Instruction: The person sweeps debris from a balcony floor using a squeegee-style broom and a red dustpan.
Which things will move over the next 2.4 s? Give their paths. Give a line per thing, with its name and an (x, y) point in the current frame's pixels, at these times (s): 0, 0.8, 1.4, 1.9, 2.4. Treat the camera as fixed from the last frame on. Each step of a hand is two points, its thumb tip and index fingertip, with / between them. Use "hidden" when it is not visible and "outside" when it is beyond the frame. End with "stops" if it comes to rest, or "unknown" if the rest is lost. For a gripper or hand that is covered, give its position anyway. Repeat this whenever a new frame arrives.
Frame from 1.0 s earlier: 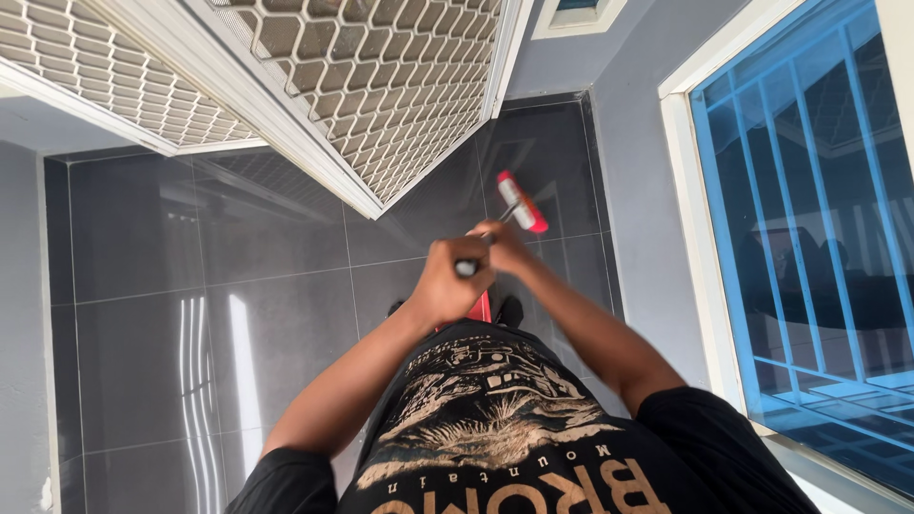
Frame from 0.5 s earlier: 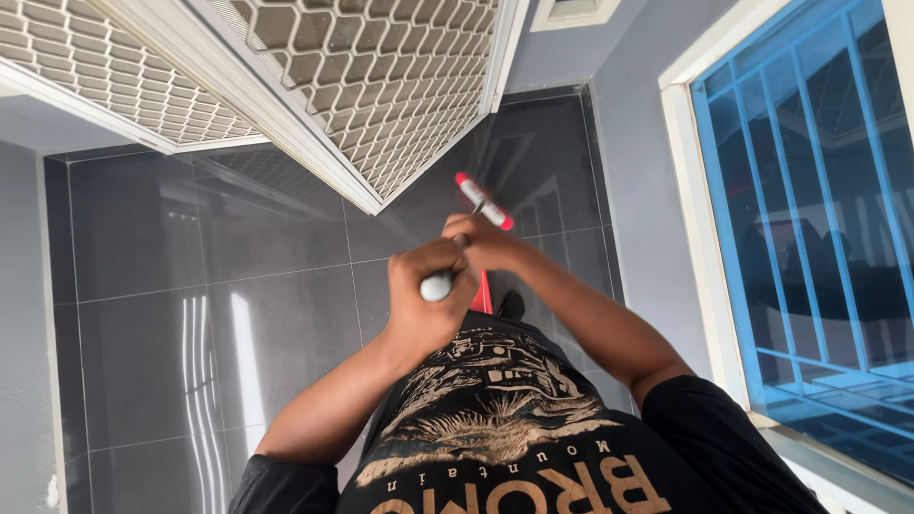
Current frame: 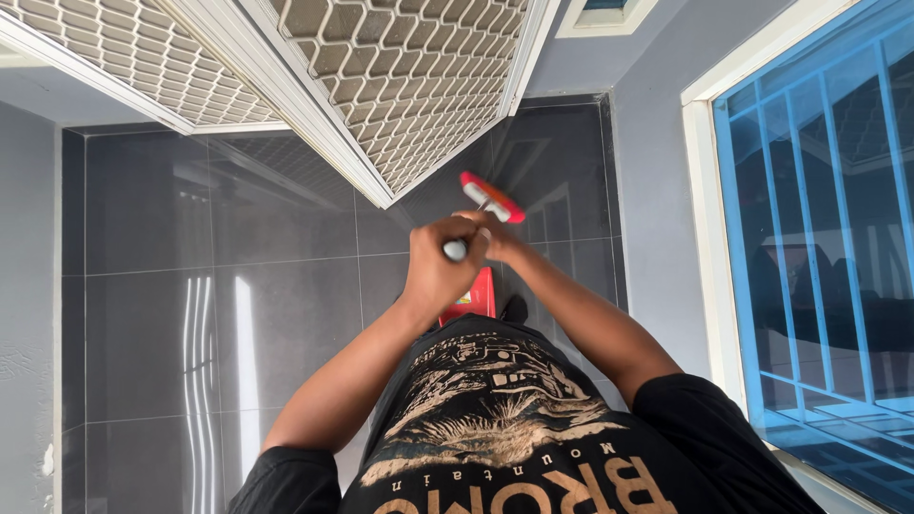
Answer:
red and white broom with grey handle: (481, 214) (503, 249) (497, 241) (497, 268) (428, 273)
left hand: (475, 232)/(473, 235) (514, 263)/(520, 247) (514, 257)/(509, 244) (518, 272)/(510, 272) (453, 272)/(450, 272)
right hand: (454, 232)/(450, 213) (501, 260)/(508, 271) (511, 280)/(531, 280) (521, 351)/(530, 340) (477, 302)/(501, 310)

